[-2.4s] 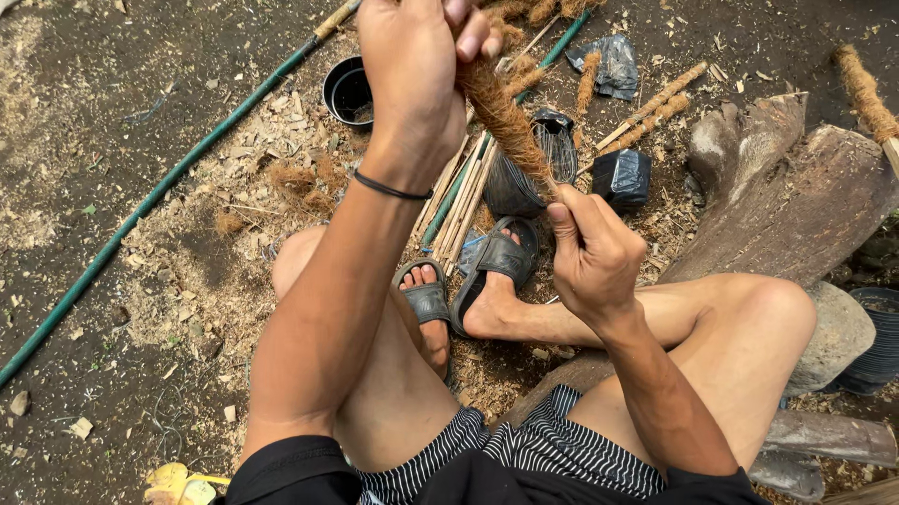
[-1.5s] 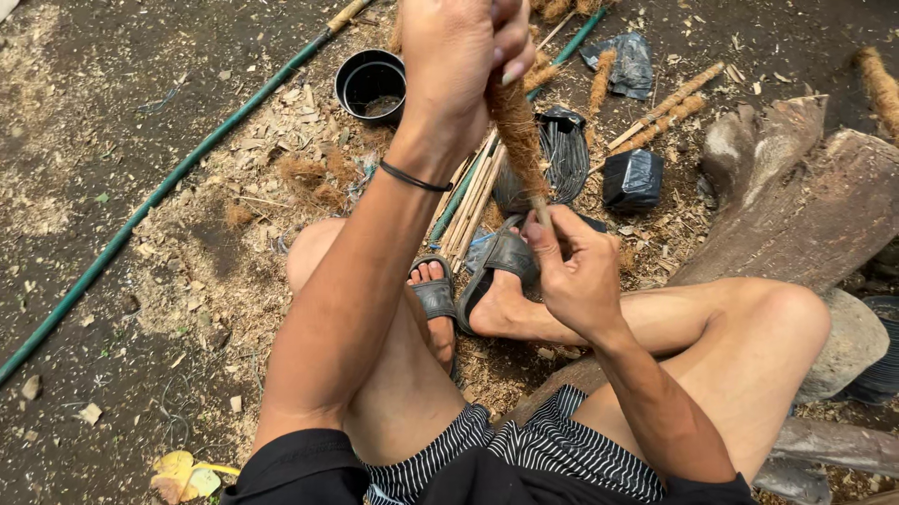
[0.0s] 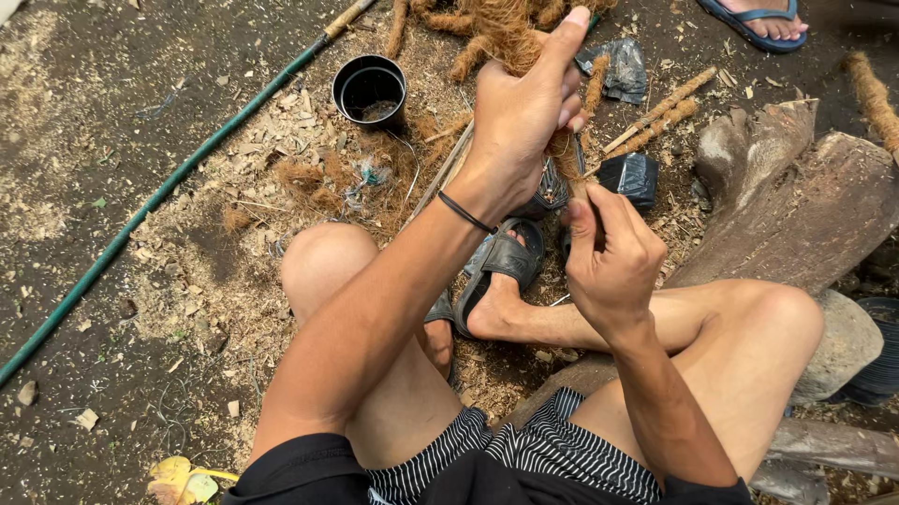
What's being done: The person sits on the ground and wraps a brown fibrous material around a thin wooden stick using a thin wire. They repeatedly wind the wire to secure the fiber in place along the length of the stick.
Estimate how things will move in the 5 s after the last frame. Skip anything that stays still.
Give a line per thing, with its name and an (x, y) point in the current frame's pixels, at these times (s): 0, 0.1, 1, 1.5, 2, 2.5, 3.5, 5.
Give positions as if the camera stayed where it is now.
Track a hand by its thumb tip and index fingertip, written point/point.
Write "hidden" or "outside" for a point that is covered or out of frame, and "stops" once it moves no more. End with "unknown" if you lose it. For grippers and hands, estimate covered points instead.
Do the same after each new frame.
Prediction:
thin wooden stick wrapped in fiber: (569, 161) (568, 156) (560, 170) (585, 147) (601, 149) (595, 137) (593, 151) (611, 149)
brown coconut fiber: (520, 45) (514, 39) (534, 48) (579, 52) (585, 50) (576, 47) (589, 44) (612, 50)
left hand: (579, 19)/(561, 68) (577, 15)/(560, 67) (602, 43)/(575, 89) (624, 75)/(615, 62) (613, 78)/(611, 76) (595, 62)/(599, 53) (605, 81)/(625, 58) (631, 112)/(622, 85)
right hand: (574, 196)/(582, 184) (571, 196)/(590, 178) (560, 215)/(561, 199) (579, 195)/(565, 185) (601, 193)/(588, 189) (597, 188)/(589, 177) (611, 207)/(575, 219) (595, 188)/(601, 169)

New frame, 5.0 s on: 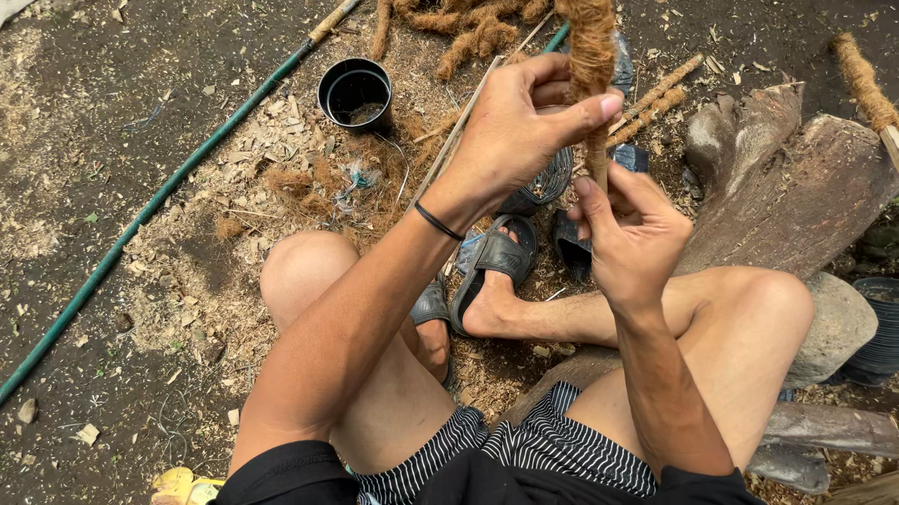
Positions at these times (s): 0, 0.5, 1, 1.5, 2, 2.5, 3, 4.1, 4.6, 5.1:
thin wooden stick wrapped in fiber: (596, 143) (605, 140) (586, 127) (563, 123) (556, 131) (561, 128) (571, 130) (568, 129) (561, 121) (571, 126)
brown coconut fiber: (591, 45) (604, 50) (567, 21) (556, 12) (539, 13) (543, 20) (551, 42) (536, 28) (536, 36) (526, 34)
left hand: (612, 106)/(604, 79) (618, 113)/(620, 95) (583, 60)/(599, 61) (561, 57)/(579, 88) (552, 54)/(566, 82) (556, 46)/(575, 71) (564, 54)/(578, 73) (550, 42)/(566, 75) (567, 78)/(578, 101) (569, 77)/(587, 84)
right hand: (581, 182)/(587, 163) (596, 180)/(606, 180) (593, 172)/(597, 165) (560, 190)/(552, 190) (571, 186)/(549, 200) (579, 182)/(552, 193) (587, 175)/(582, 175) (578, 185)/(580, 185) (580, 186)/(565, 191) (598, 180)/(573, 187)

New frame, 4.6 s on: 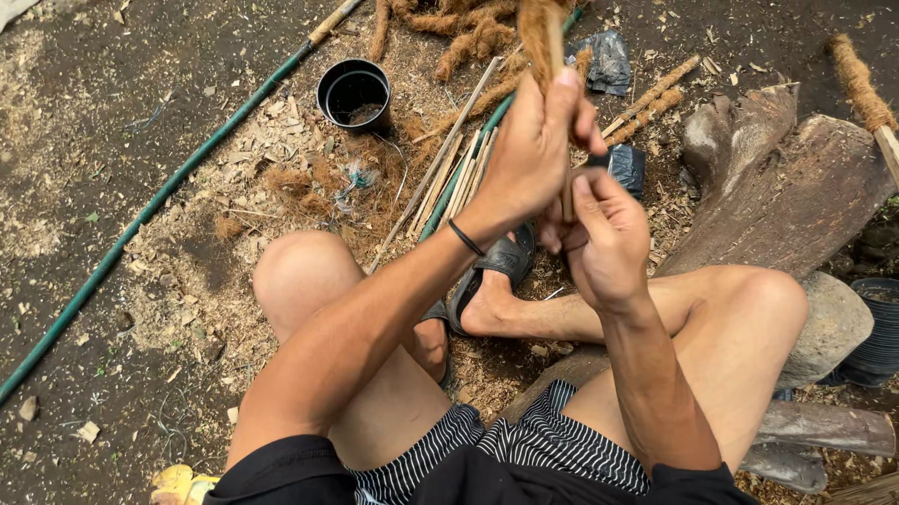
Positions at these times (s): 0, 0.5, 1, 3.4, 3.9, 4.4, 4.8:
thin wooden stick wrapped in fiber: (562, 119) (571, 124) (579, 116) hidden hidden (634, 138) (615, 141)
brown coconut fiber: (537, 34) (526, 32) (546, 35) hidden hidden hidden (619, 119)
left hand: (568, 75)/(579, 99) (569, 75)/(587, 82) (576, 81)/(599, 99) unknown
right hand: (580, 184)/(566, 188) (598, 177)/(573, 185) (593, 183)/(586, 187) (611, 181)/(594, 193) (644, 169)/(616, 185) (651, 152)/(621, 167) (601, 152)/(621, 152)

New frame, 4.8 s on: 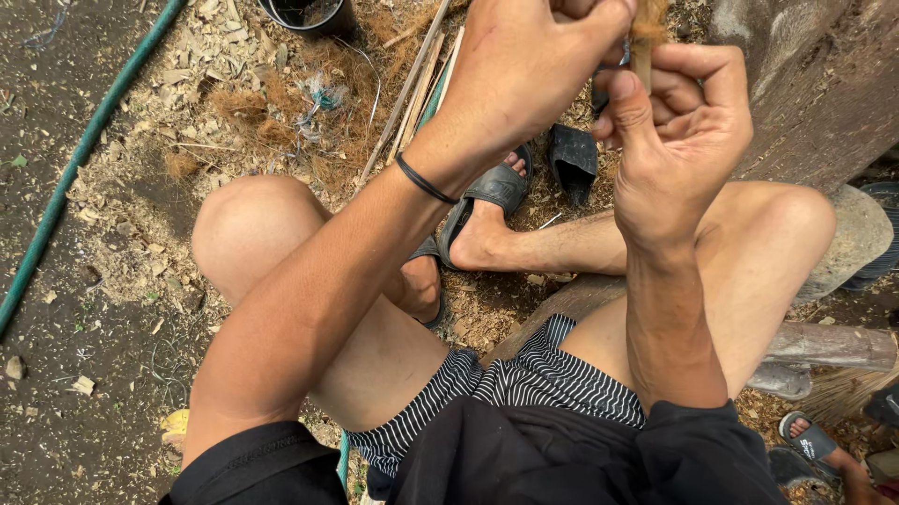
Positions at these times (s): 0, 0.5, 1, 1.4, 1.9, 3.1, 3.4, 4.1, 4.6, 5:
thin wooden stick wrapped in fiber: (642, 53) (636, 39) (628, 47) (630, 20) (655, 16) (669, 19) (687, 3) (612, 6) (575, 7) (633, 24)
brown coconut fiber: (649, 21) outside outside outside outside outside outside outside outside outside
left hand: outside/(606, 28) outside/(589, 10) outside (606, 9)/outside (650, 34)/(637, 61) (664, 53)/(651, 93) (535, 12)/(525, 41) outside (596, 43)/outside (614, 7)/outside
right hand: (622, 71)/(648, 70) (644, 69)/(634, 67) (624, 80)/(628, 86) (645, 82)/(678, 96) (652, 94)/(675, 114) (670, 115)/(705, 126) (692, 88)/(722, 112) (695, 80)/(659, 102) (604, 92)/(618, 82) (629, 86)/(652, 86)

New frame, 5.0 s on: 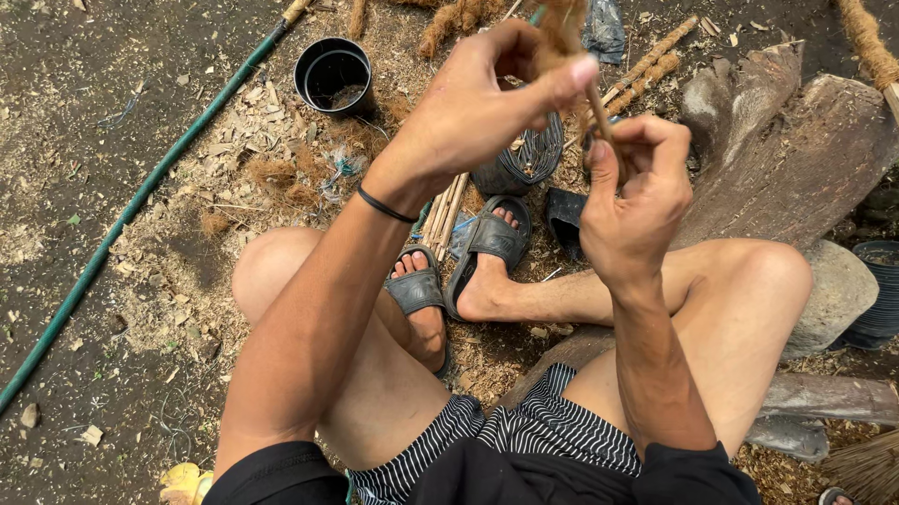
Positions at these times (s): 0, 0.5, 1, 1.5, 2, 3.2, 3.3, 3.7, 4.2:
thin wooden stick wrapped in fiber: (593, 95) (603, 87) (604, 70) (661, 61) (622, 56) (616, 93) (631, 93) (544, 115) (506, 111)
brown coconut fiber: (559, 31) (572, 35) (552, 36) (483, 11) (505, 5) (569, 50) (582, 37) (506, 65) (469, 81)
left hand: (574, 83)/(552, 74) (571, 89)/(571, 78) (579, 71)/(575, 39) (495, 28)/outside (419, 54)/(434, 29) (580, 80)/(563, 73) (568, 77)/(555, 76) outside outside
right hand: (596, 142)/(614, 142) (597, 135)/(618, 146) (616, 137)/(603, 129) (653, 123)/(625, 140) (647, 137)/(622, 159) (624, 166)/(628, 154) (626, 162)/(625, 154) (558, 179)/(556, 157) (534, 194)/(529, 180)

